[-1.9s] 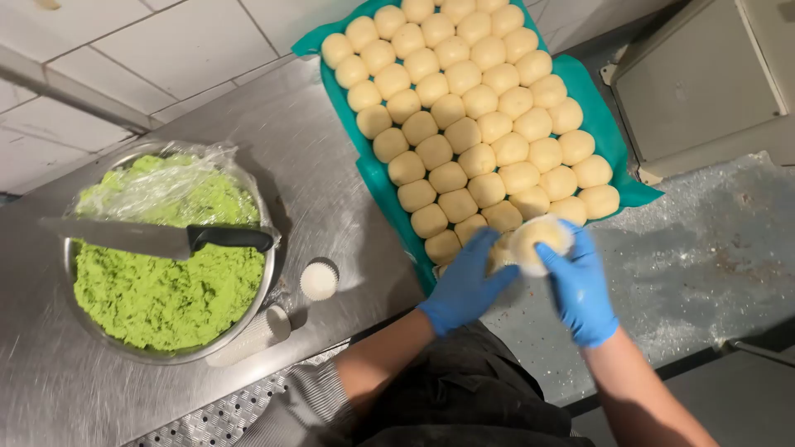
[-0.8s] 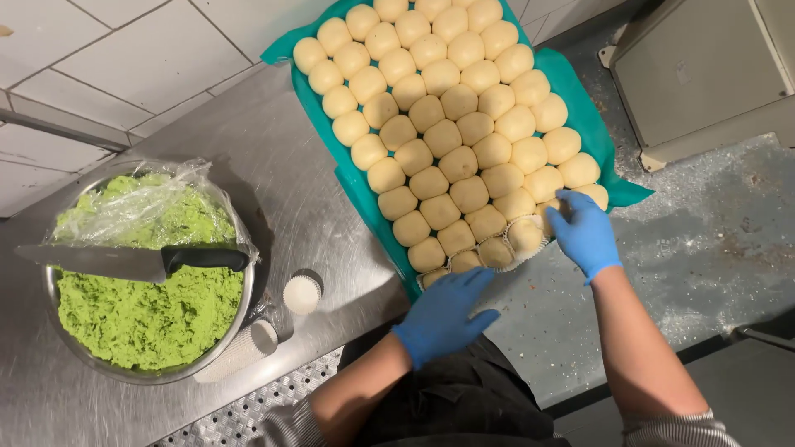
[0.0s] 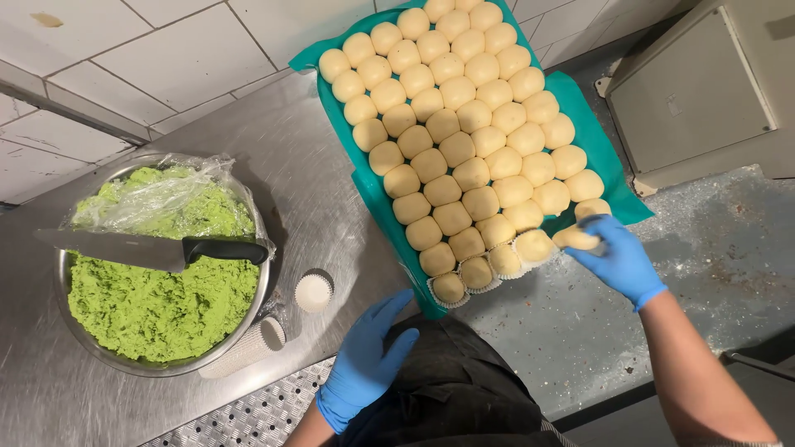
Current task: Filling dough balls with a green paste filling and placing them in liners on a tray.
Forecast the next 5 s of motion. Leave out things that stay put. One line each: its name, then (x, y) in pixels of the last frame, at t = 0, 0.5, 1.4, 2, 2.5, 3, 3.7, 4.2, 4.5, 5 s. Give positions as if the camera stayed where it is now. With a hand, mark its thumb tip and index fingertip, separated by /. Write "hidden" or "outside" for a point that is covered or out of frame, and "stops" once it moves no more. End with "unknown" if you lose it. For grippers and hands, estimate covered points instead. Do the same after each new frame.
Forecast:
pale dough ball: (575, 238) (469, 295) (445, 317) (446, 320) (454, 326) (456, 328) (458, 331) (448, 335) (410, 361) (251, 411)
left hand: (412, 334)/(404, 294) (460, 289)/(465, 252) (432, 313)/(434, 292) (426, 314)/(425, 286) (443, 335)/(432, 299) (435, 324)/(430, 308) (448, 348)/(435, 306) (432, 338)/(424, 327) (411, 376)/(391, 336) (267, 431)/(279, 371)
right hand: (568, 252)/(580, 233) (480, 344)/(493, 328) (468, 299)/(464, 283) (452, 321)/(447, 290) (464, 312)/(457, 296) (470, 303)/(469, 295) (466, 314)/(460, 298) (462, 312)/(455, 299) (444, 340)/(436, 328) (309, 360)/(311, 352)

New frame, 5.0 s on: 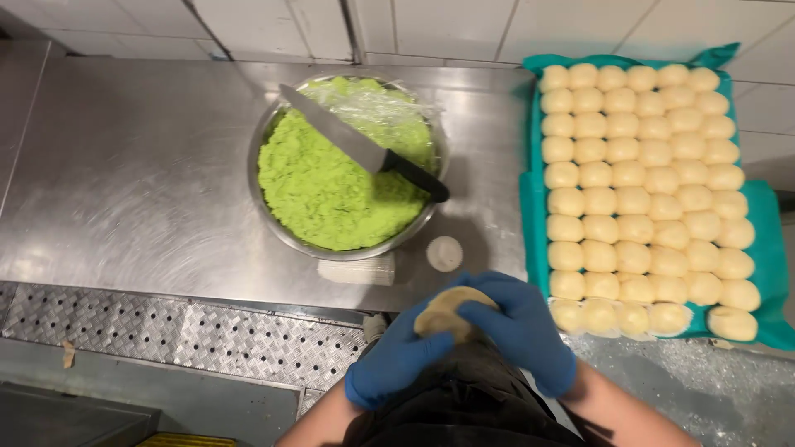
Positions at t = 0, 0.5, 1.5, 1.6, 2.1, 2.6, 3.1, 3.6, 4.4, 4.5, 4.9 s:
pale dough ball: (455, 313) (279, 282) (283, 261) (285, 260) (305, 237) (322, 228) (297, 224) (300, 239) (257, 228) (247, 226) (270, 224)
lump of green paste: hidden hidden hidden hidden (341, 216) (315, 219) (298, 221) (300, 237) (258, 227) (249, 225) (270, 223)
left hand: (456, 338)/(471, 296) (252, 285)/(278, 272) (249, 257)/(285, 249) (251, 255)/(286, 248) (280, 230)/(314, 219) (305, 218)/(329, 206) (271, 213)/(302, 206) (289, 244)/(309, 222) (224, 220)/(263, 207) (219, 215)/(258, 206) (240, 214)/(276, 204)
right hand: (469, 305)/(467, 299) (342, 234)/(343, 206) (373, 241)/(361, 212) (389, 242)/(374, 216) (343, 229)/(339, 209) (320, 244)/(313, 202) (349, 223)/(352, 189) (356, 220)/(352, 205) (349, 198)/(340, 184) (342, 201)/(343, 190) (352, 199)/(346, 177)

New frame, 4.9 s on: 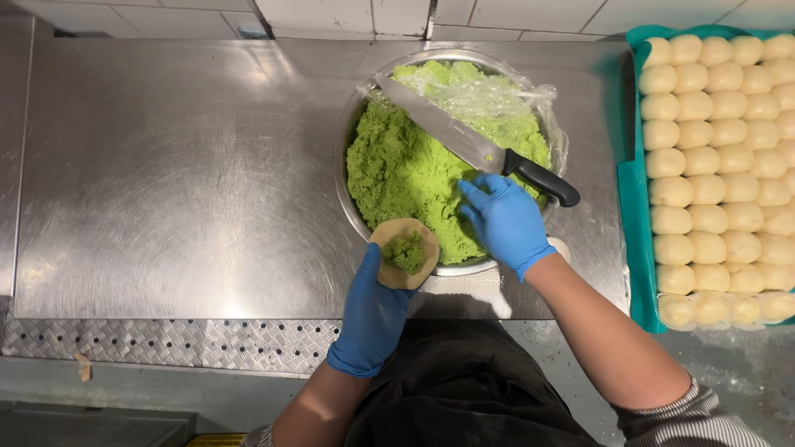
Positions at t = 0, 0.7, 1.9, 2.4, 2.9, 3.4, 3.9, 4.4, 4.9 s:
pale dough ball: (404, 253) (474, 272) (609, 323) outside (677, 329) (535, 335) (518, 289) (632, 284) outside
black-handled kitchen knife: (482, 147) (482, 147) (482, 147) (482, 147) (482, 147) (479, 141) (565, 104) (558, 112) (558, 112)
lump of green paste: (404, 252) (474, 272) (607, 324) outside (676, 330) (537, 335) (518, 289) (632, 285) outside
left hand: (371, 245)/(402, 227) (467, 277)/(476, 248) (619, 331)/(627, 310) outside (685, 335)/(678, 304) (541, 337)/(526, 305) (518, 290)/(516, 266) (641, 287)/(632, 254) outside
right hand: (467, 209)/(460, 184) (525, 274)/(521, 242) (648, 339)/(646, 329) outside (676, 233)/(657, 207) (552, 189)/(542, 176) (581, 154)/(586, 131) (649, 220)/(630, 202) outside

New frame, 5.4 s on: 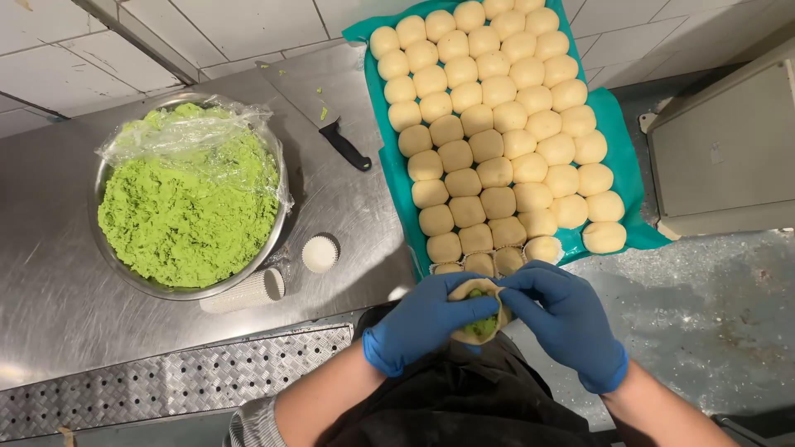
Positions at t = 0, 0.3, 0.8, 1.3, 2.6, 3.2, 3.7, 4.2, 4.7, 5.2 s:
pale dough ball: (478, 310) (477, 332) (476, 288) (493, 313) (495, 328) (496, 311) (492, 338) (481, 368) (481, 319) (464, 335)
lump of green paste: (481, 314) (479, 338) (479, 290) (491, 317) hidden hidden hidden hidden hidden hidden
left hand: (493, 306)/(503, 296) (496, 329)/(504, 327) (485, 291)/(493, 247) (493, 295)/(518, 293) (505, 324)/(511, 329) (502, 312)/(520, 280) (477, 301)/(523, 297) (481, 290)/(540, 311) (438, 250)/(512, 251) (477, 323)/(468, 247)
right hand: (506, 298)/(502, 290) (505, 330)/(503, 319) (513, 286)/(509, 281) (510, 318)/(510, 278) (507, 345)/(516, 325) (506, 338)/(519, 321) (503, 364)/(522, 343) (483, 402)/(491, 374) (481, 315)/(496, 305) (477, 320)/(484, 305)

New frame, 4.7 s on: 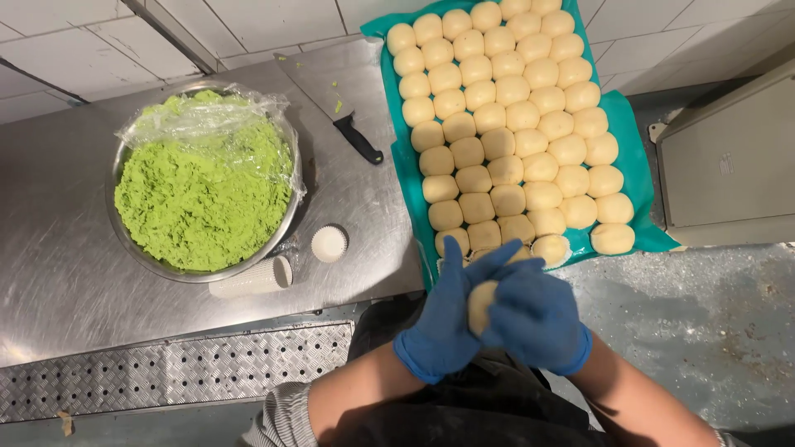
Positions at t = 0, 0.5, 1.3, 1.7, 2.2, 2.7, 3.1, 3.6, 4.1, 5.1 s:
pale dough ball: (488, 308) (471, 322) (451, 286) (472, 323) (471, 325) (479, 321) (481, 321) (498, 318) (443, 282) (447, 302)
left hand: (448, 238)/(521, 244) (487, 308)/(479, 235) (446, 261)/(463, 266) (427, 254)/(476, 235) (444, 255)/(510, 248) (438, 253)/(526, 256) (450, 268)/(509, 257) (514, 347)/(527, 288) (444, 261)/(462, 237) (353, 268)/(479, 211)
right hand: (488, 305)/(504, 295) (484, 309)/(492, 295) (644, 271)/(577, 269) (467, 332)/(468, 280) (467, 342)/(481, 317) (474, 344)/(497, 300) (490, 304)/(496, 296) (516, 288)/(508, 265) (679, 273)/(624, 251) (419, 371)/(423, 339)

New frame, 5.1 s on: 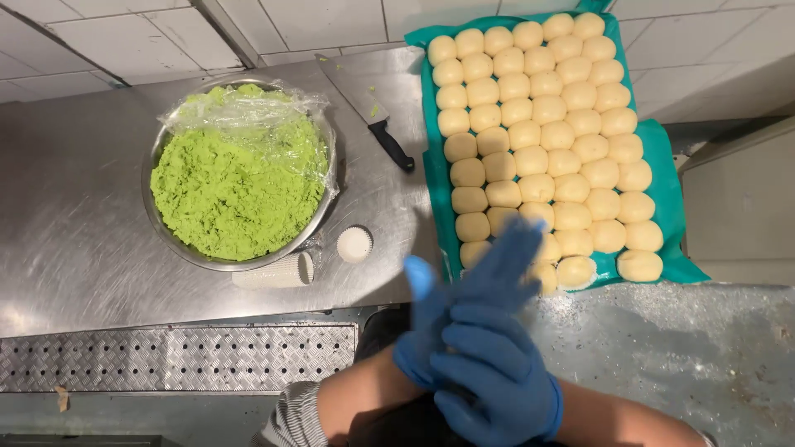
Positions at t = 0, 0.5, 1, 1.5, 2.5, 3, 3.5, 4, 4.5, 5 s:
pale dough ball: (482, 309) (486, 321) (486, 332) (467, 321) (566, 312) (570, 318) (562, 318) hidden hidden hidden
short stack of white paper liners: (354, 243) (354, 243) (354, 243) (354, 243) (345, 238) (350, 245) (361, 251) (436, 263) (433, 282) (431, 281)
left hand: (402, 266)/(524, 222) (418, 262)/(522, 237) (374, 252)/(484, 217) (455, 245)/(496, 231) (356, 252)/(349, 245) (350, 257)/(352, 257) (357, 246)/(351, 244) (424, 263)/(428, 247) (429, 279)/(431, 247) (442, 281)/(442, 252)
right hand: (449, 376)/(459, 343) (449, 343)/(458, 303) (463, 343)/(467, 307) (443, 343)/(453, 293) (567, 292)/(555, 285) (572, 300)/(559, 292) (562, 299)/(550, 291) (442, 273)/(449, 267) (457, 281)/(459, 264) (464, 275)/(458, 261)

